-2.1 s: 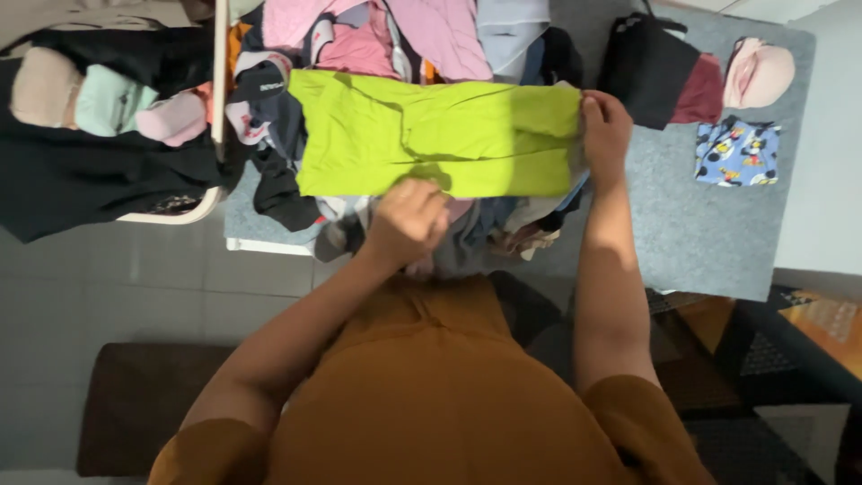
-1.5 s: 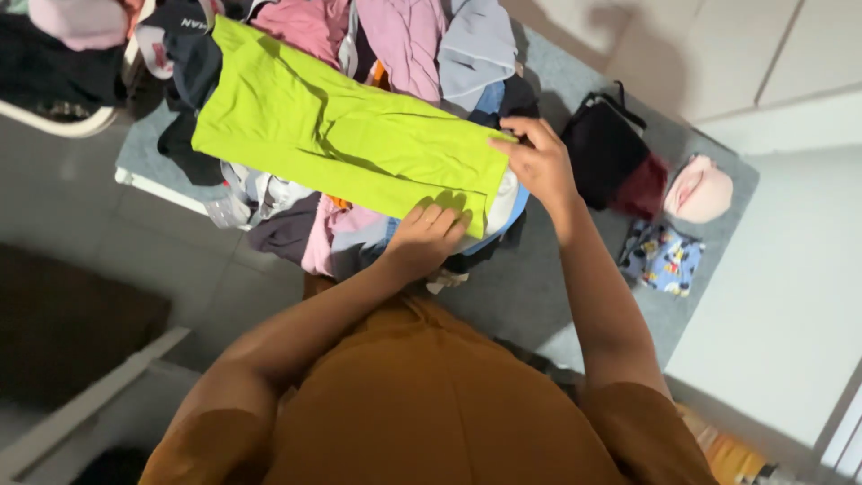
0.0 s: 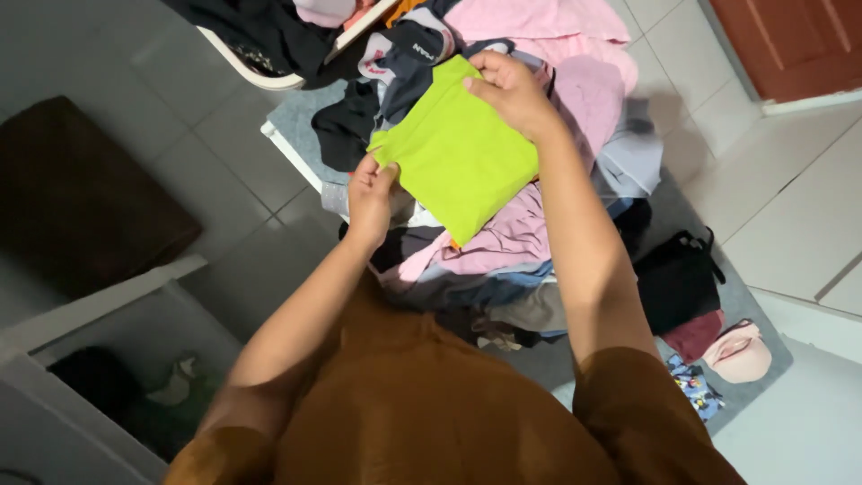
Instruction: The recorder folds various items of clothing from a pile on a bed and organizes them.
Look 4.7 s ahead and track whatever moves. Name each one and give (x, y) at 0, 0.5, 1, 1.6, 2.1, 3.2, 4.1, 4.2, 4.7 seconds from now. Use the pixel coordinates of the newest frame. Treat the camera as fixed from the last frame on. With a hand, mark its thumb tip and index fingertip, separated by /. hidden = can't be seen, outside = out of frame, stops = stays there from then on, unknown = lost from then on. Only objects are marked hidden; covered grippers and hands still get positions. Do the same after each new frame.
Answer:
lime green printed T-shirt: (455, 148) (422, 109) (428, 131) (473, 126) (457, 130) (456, 148) (579, 368) (586, 364) (555, 330)
left hand: (392, 165)/(398, 148) (438, 166)/(456, 129) (430, 138)/(436, 81) (434, 89)/(468, 111) (389, 151)/(390, 151) (427, 142)/(433, 142) (545, 363)/(562, 339) (551, 359)/(564, 339) (527, 312)/(532, 296)
right hand: (464, 82)/(456, 74) (526, 144)/(527, 142) (455, 166)/(467, 156) (414, 194)/(415, 189) (466, 217)/(470, 210) (482, 178)/(472, 166) (595, 400)/(610, 384) (601, 397)/(618, 383) (570, 357)/(583, 342)

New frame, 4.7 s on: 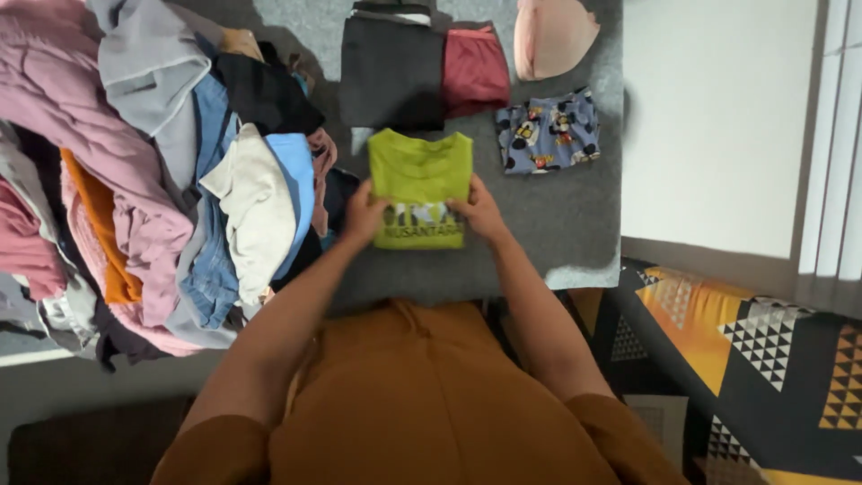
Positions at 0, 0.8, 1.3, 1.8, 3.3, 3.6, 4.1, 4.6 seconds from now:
lime green printed T-shirt: (420, 189) (391, 189) (381, 191) (385, 191) (345, 215) stops
off-white shorts: (253, 209) (253, 209) (253, 209) (253, 209) (143, 210) (107, 198) (80, 230) (96, 195)
blue shorts with cream stripe: (294, 189) (294, 189) (294, 189) (294, 189) (88, 231) outside stops
black garment: (265, 94) (265, 94) (265, 94) (265, 94) (87, 223) outside stops
left hand: (390, 197)/(383, 179) (376, 215)/(383, 201) (381, 202)/(355, 164) (367, 171)/(364, 138) (77, 212)/(110, 190) outside/(16, 181) outside (108, 258)/(97, 240)
right hand: (447, 200)/(450, 171) (422, 193)/(432, 166) (388, 193)/(403, 156) (399, 171)/(404, 141) (286, 195)/(311, 154) (289, 187)/(291, 164) (246, 195)/(272, 199) (193, 247)/(186, 225)

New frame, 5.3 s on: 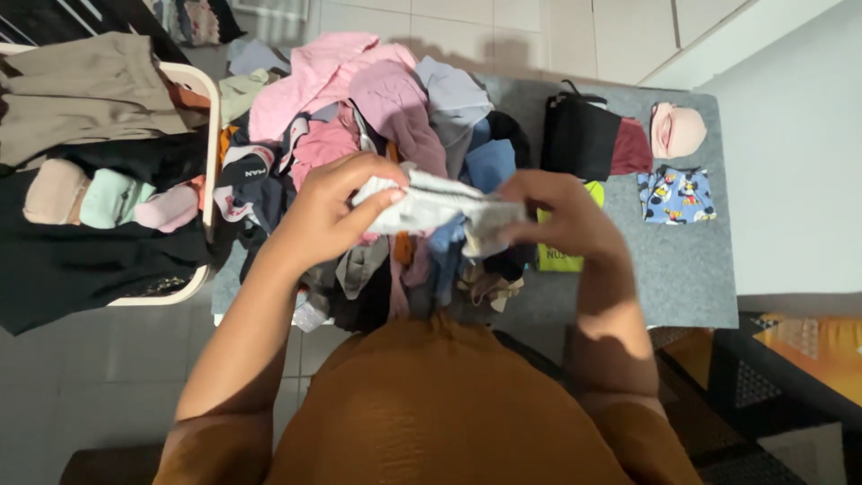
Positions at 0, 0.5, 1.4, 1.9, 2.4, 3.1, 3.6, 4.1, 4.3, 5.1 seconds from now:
off-white shorts: (438, 209) (434, 238) (446, 216) (459, 196) (425, 155) (406, 204) (393, 194) (395, 195) (402, 207) (582, 143)
left hand: (396, 196)/(400, 182) (387, 203)/(395, 188) (438, 203)/(430, 180) (426, 204)/(446, 154) (400, 199)/(395, 181) (377, 223)/(399, 231) (383, 209)/(360, 211) (380, 215)/(380, 219) (389, 213)/(390, 215) (572, 132)/(564, 124)
right hand: (503, 237)/(499, 209) (516, 210)/(523, 189) (457, 213)/(450, 194) (473, 204)/(479, 153) (438, 214)/(447, 179) (427, 268)/(421, 228) (388, 182)/(411, 137) (413, 230)/(400, 220) (423, 240)/(414, 234) (593, 142)/(593, 133)

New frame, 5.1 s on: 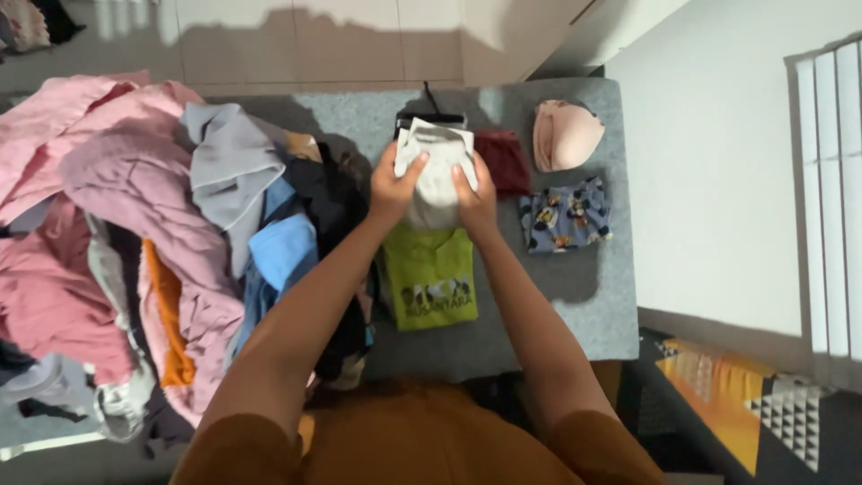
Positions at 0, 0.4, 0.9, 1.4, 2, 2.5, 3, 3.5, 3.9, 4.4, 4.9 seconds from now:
off-white shorts: (435, 172) (436, 138) (426, 141) (406, 178) stops
blue shorts with cream stripe: (284, 252) (284, 252) (284, 252) (283, 263) (98, 370) (115, 337) (80, 392) (98, 364) (54, 482) (21, 454) (42, 395)
left hand: (423, 158)/(416, 144) (420, 159)/(423, 132) (420, 171)/(410, 139) (304, 306)/(297, 305) (54, 382)/(112, 308) (151, 351)/(144, 345) (100, 357)/(93, 347) (154, 460)/(146, 441) (76, 445)/(113, 415) (16, 350)/(33, 332) (113, 449)/(89, 427)
right hand: (453, 166)/(459, 148) (433, 161)/(436, 136) (417, 169)/(425, 131) (299, 292)/(316, 267) (183, 340)/(185, 315) (194, 321)/(193, 309) (173, 352)/(177, 344) (140, 319)/(122, 303) (111, 476)/(106, 481) outside/(134, 480) (147, 348)/(127, 318)

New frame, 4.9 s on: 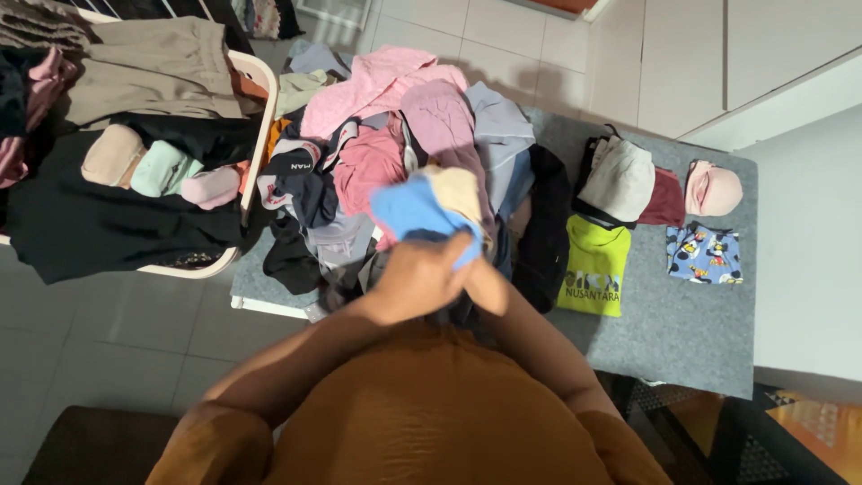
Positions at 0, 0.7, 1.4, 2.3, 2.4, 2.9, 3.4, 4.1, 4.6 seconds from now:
blue shorts with cream stripe: (431, 212) (433, 205) (472, 226) (462, 199) (463, 201) (475, 262) (466, 227) (440, 255) (439, 264)
left hand: (467, 259)/(465, 235) (359, 165)/(372, 183) (437, 234)/(419, 211) (397, 171)/(387, 152) (389, 155)/(379, 147) (380, 258)/(380, 241) (464, 234)/(454, 216) (438, 252)/(443, 226) (431, 264)/(438, 237)
right hand: (428, 235)/(425, 209) (527, 184)/(537, 171) (510, 204)/(521, 200) (563, 207)/(554, 198) (567, 210)/(558, 202) (588, 301)/(602, 275) (471, 240)/(481, 217) (475, 265)/(488, 246) (493, 289)/(492, 282)

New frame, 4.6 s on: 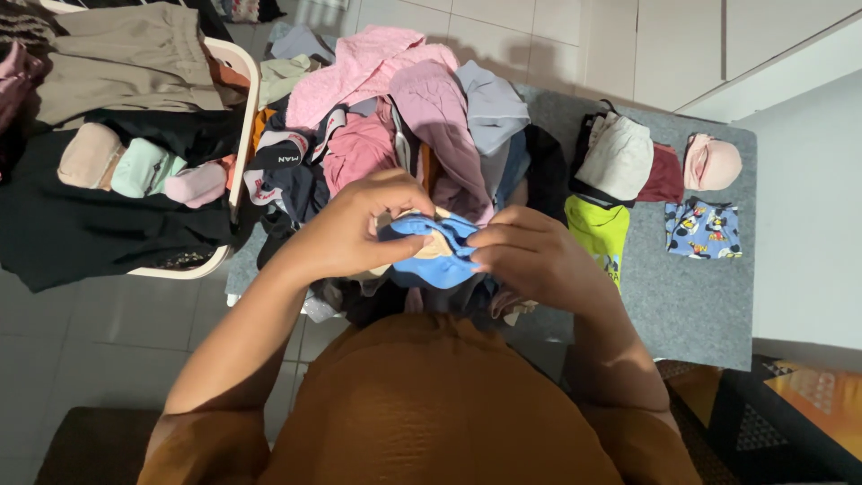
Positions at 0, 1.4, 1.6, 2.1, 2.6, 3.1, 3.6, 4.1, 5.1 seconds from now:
blue shorts with cream stripe: (431, 248) (443, 214) (439, 196) (443, 191) (483, 189) (638, 145) (629, 140) (607, 148) (610, 166)
black garment: (544, 175) (544, 175) (544, 175) (544, 175) (544, 175) (544, 175) (544, 175) (544, 175) (514, 215)
left hand: (420, 248)/(425, 220) (407, 265)/(420, 243) (409, 194)/(408, 169) (418, 195)/(382, 193) (447, 199)/(453, 194) (593, 164)/(598, 141) (589, 158)/(592, 139) (576, 176)/(582, 149) (474, 233)/(473, 232)
right hand: (485, 271)/(483, 263) (465, 275)/(461, 257) (462, 195)/(462, 189) (472, 208)/(491, 213) (504, 221)/(451, 231) (655, 174)/(660, 158) (614, 167)/(629, 146) (579, 170)/(595, 142) (528, 231)/(525, 221)

